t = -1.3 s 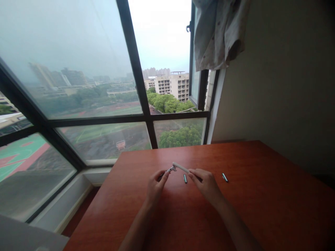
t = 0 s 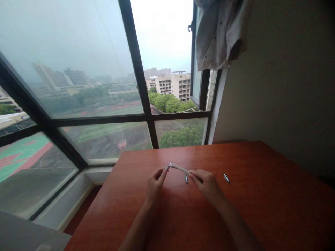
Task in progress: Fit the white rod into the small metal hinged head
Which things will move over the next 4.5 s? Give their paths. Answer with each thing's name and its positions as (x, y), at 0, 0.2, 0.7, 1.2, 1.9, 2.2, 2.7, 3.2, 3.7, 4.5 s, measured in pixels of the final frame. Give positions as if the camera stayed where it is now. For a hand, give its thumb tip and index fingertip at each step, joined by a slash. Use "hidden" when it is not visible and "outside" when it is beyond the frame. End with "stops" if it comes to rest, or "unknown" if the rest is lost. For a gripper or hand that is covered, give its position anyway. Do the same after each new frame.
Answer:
left hand: (168, 171)/(169, 170) (168, 171)/(170, 172) (168, 171)/(170, 171) (172, 173)/(174, 175) (169, 173)/(172, 174) (166, 170)/(169, 169) (170, 173)/(171, 169) (166, 171)/(167, 168) (166, 171)/(167, 168) (167, 171)/(171, 173)
right hand: (190, 175)/(187, 177) (190, 176)/(187, 177) (190, 175)/(187, 177) (191, 174)/(187, 175) (190, 174)/(187, 180) (186, 174)/(180, 181) (187, 174)/(180, 179) (186, 177)/(179, 183) (186, 177)/(180, 183) (186, 177)/(183, 179)

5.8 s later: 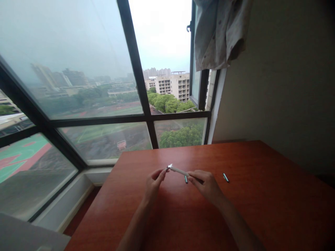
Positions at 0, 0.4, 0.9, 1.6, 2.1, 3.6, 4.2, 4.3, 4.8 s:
white toothbrush-like rod: (181, 172) (182, 169) (187, 166) (184, 170) (183, 172) (182, 170) (183, 170) stops
right hand: (189, 178)/(185, 177) (190, 175)/(186, 176) (193, 172)/(189, 171) (191, 175)/(188, 174) (191, 176)/(188, 176) (190, 175)/(187, 175) (191, 175)/(187, 175) (191, 174)/(188, 173) (188, 174)/(184, 178)

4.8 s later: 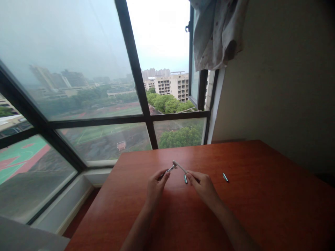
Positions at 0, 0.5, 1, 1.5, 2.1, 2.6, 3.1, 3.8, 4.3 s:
right hand: (188, 175)/(184, 179) (187, 176)/(184, 179) (188, 175)/(184, 177) (189, 176)/(187, 174) stops

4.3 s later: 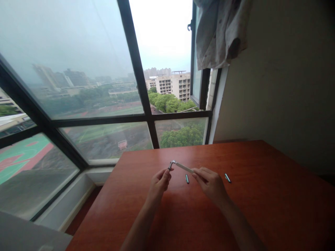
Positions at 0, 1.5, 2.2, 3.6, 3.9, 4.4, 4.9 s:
left hand: (170, 171)/(174, 170) (172, 173)/(175, 174) (171, 173)/(174, 175) (173, 174)/(176, 177) (174, 174)/(177, 178) (171, 172)/(175, 174) (170, 172)/(172, 174)

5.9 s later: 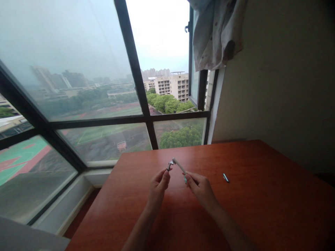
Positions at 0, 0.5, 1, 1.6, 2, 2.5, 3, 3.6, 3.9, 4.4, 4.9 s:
right hand: (187, 175)/(185, 187) (186, 177)/(185, 187) (186, 176)/(184, 188) (185, 177)/(183, 185) (186, 176)/(185, 188) (184, 178)/(181, 183) (184, 178)/(181, 189) (186, 176)/(181, 180) (185, 177)/(182, 184) (187, 177)/(186, 185) (191, 174)/(187, 176)

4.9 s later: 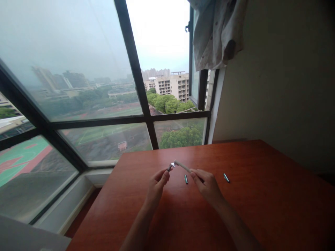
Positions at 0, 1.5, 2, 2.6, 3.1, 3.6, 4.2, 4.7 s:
right hand: (192, 174)/(188, 176) (193, 175)/(189, 175) (193, 175)/(189, 178) (193, 174)/(189, 175) (194, 174)/(190, 175) (192, 174)/(188, 179) (191, 174)/(188, 178) (188, 177)/(182, 186)

